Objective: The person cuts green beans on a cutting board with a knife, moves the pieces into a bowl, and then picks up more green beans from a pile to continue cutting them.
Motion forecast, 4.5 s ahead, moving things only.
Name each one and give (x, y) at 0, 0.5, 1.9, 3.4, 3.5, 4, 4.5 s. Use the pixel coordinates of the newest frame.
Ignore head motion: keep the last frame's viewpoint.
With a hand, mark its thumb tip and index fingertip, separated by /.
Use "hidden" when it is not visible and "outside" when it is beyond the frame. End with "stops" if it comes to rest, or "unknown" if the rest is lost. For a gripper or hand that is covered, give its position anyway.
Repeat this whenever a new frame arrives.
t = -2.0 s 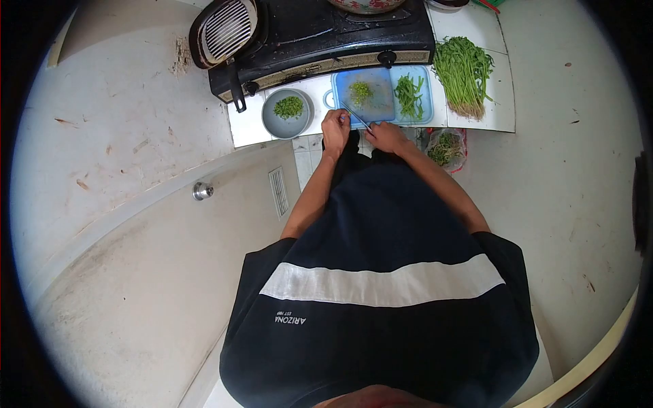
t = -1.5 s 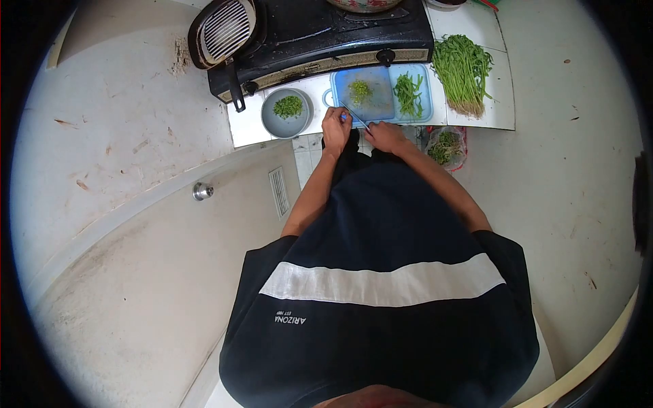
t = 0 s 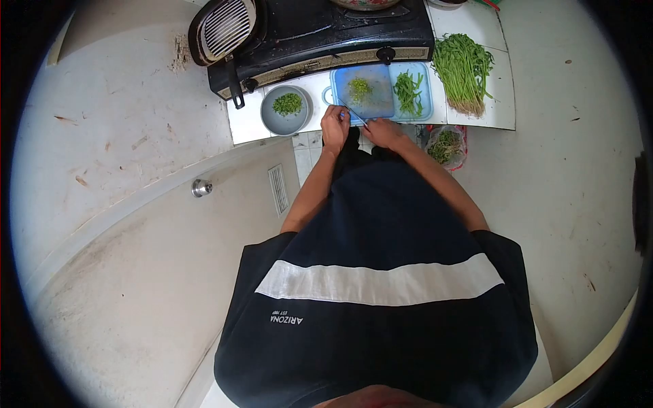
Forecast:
kitchen knife: (357, 115) (359, 115) (354, 111) (362, 108) (367, 105) (363, 101) (370, 106)
left hand: (346, 113)/(346, 111) (346, 114)/(346, 112) (343, 111)/(345, 110) (327, 112)/(332, 110) (328, 111)/(333, 108) (350, 111)/(357, 96) (355, 113)/(370, 99)
right hand: (363, 129)/(371, 130) (365, 128)/(373, 129) (364, 125)/(373, 127) (369, 122)/(378, 122) (373, 116)/(381, 117) (373, 116)/(384, 114) (377, 121)/(388, 118)

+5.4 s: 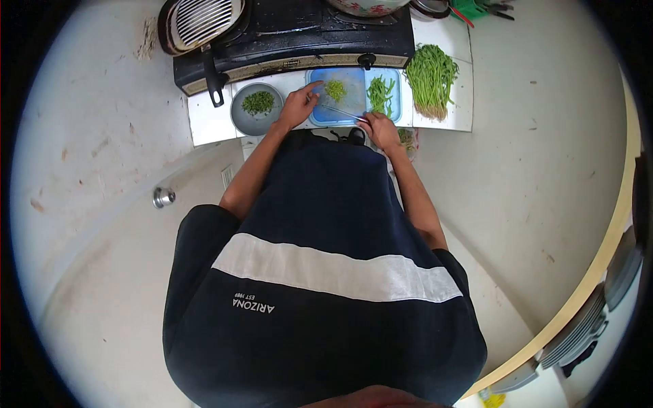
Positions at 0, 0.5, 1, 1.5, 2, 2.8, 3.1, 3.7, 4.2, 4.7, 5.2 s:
kitchen knife: (345, 113) (351, 106) (381, 102) (402, 119) (406, 121) (406, 97) (394, 91) (378, 112) (363, 112) (343, 115) (340, 113)
small bunch of green beans: hidden hidden hidden hidden hidden (391, 73) (385, 74) (345, 111) (322, 106) stops
left hand: (317, 97)/(322, 82) (331, 114)/(335, 96) (336, 99)/(341, 87) (393, 92)/(394, 86) (396, 89)/(395, 74) (393, 73)/(392, 71) (386, 74)/(385, 72) (350, 110)/(349, 110) (318, 110)/(320, 105) (322, 109)/(325, 96) (318, 119)/(316, 107)
right hand: (358, 123)/(366, 119) (366, 113)/(371, 106) (384, 119)/(388, 121) (400, 133)/(401, 139) (403, 134)/(403, 138) (403, 114)/(400, 121) (393, 105)/(390, 112) (386, 131)/(386, 134) (370, 131)/(373, 131) (353, 134)/(357, 132) (350, 130)/(355, 128)

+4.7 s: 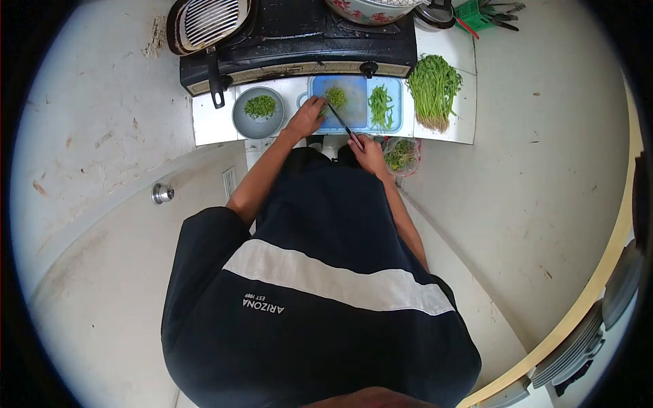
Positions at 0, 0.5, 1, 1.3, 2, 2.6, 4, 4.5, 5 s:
kitchen knife: (343, 122) (340, 120) (343, 124) (342, 124) (343, 123) (336, 117) (333, 111) (339, 119) (337, 118)
left hand: (322, 116)/(326, 103) (318, 125)/(316, 114) (319, 123)/(319, 115) (322, 121)/(322, 113) (323, 120)/(329, 113) stops
right hand: (351, 142)/(356, 140) (349, 138)/(354, 136) (350, 142)/(355, 140) (349, 142)/(355, 140) (351, 142)/(357, 140) (341, 136)/(350, 135) (337, 130)/(347, 131) (343, 140)/(351, 139) (342, 139)/(351, 139)

